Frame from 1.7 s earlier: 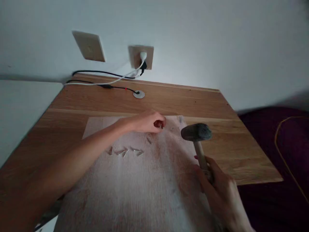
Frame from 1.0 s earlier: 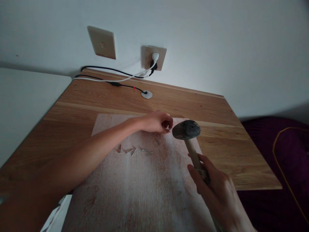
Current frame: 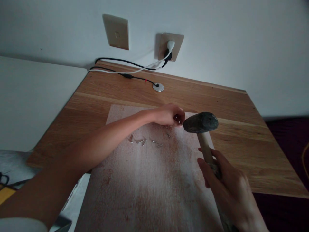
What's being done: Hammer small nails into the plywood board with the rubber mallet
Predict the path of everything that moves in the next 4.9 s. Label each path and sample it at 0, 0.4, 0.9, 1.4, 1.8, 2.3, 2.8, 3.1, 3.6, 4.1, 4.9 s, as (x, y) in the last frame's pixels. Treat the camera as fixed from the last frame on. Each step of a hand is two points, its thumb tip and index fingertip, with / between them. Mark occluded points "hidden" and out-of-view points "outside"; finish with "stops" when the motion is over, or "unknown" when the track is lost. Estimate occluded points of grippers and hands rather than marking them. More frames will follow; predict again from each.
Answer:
rubber mallet with wooden handle: (204, 142) (206, 142) (204, 141) (212, 141) (204, 140) (208, 140) (205, 141) (205, 141) (203, 141) stops
right hand: (200, 157)/(197, 152) (203, 159)/(200, 153) (202, 158)/(198, 154) (205, 157)/(203, 153) (201, 156)/(198, 152) (202, 156)/(201, 153) (201, 157)/(198, 153) stops

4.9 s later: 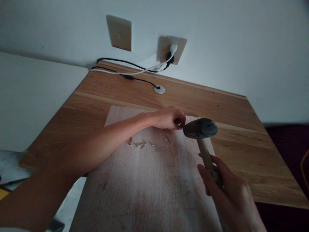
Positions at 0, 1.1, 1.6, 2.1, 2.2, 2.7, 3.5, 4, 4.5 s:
rubber mallet with wooden handle: (203, 148) (199, 145) (200, 145) (205, 149) (209, 156) (203, 159) stops
small silver nail: (168, 138) (168, 138) (168, 138) (168, 138) (168, 138) (168, 138) (168, 138) (169, 139) (172, 119)
left hand: (178, 128)/(180, 130) (175, 128)/(177, 129) (176, 129)/(177, 130) (176, 129)/(180, 130) (176, 129)/(180, 131) (180, 130)/(180, 130) (164, 138)/(170, 136) (163, 139)/(165, 143) (165, 125)/(167, 129)
right hand: (201, 163)/(198, 159) (198, 163)/(195, 158) (198, 162)/(195, 157) (200, 166)/(197, 161) (205, 173)/(203, 166) (200, 178)/(198, 172) (201, 176)/(199, 170) stops

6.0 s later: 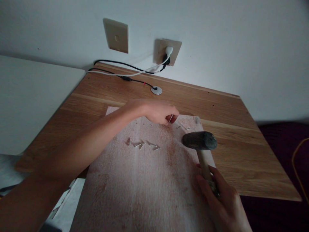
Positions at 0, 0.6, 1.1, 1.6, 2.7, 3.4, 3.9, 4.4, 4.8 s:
left hand: (166, 124)/(168, 127) (165, 126)/(169, 128) (166, 123)/(170, 126) (167, 124)/(170, 127) (166, 125)/(170, 127) (168, 127)/(169, 128) (169, 127)/(173, 125) (168, 127)/(175, 124) (167, 127)/(172, 126)

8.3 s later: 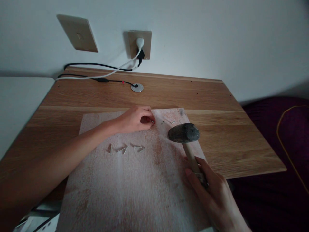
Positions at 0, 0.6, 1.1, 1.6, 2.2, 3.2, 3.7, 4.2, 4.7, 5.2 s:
rubber mallet with wooden handle: (188, 150) (188, 150) (187, 149) (188, 149) (188, 149) (186, 148) (172, 138) (178, 138) (172, 139) (177, 138)
right hand: (188, 168)/(185, 164) (188, 169)/(186, 165) (188, 168)/(185, 165) (188, 169)/(185, 164) (188, 168)/(185, 163) (184, 167)/(183, 162) (172, 156)/(171, 151) (176, 156)/(176, 151) (173, 156)/(173, 153) (175, 156)/(176, 152)

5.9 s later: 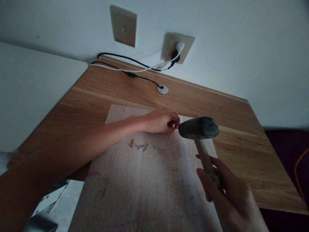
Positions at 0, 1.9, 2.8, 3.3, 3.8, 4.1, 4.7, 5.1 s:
rubber mallet with wooden handle: (202, 149) (210, 167) stops
small silver nail: (158, 148) (160, 147) (164, 125) (166, 123) stops
left hand: (172, 128)/(172, 131) (155, 147)/(155, 146) (156, 126)/(157, 131) (159, 122)/(161, 129) (165, 123)/(165, 132) (164, 123)/(163, 131) (164, 124)/(164, 131) (164, 125)/(165, 130)
right hand: (200, 165)/(195, 158) (208, 189)/(203, 179) unknown

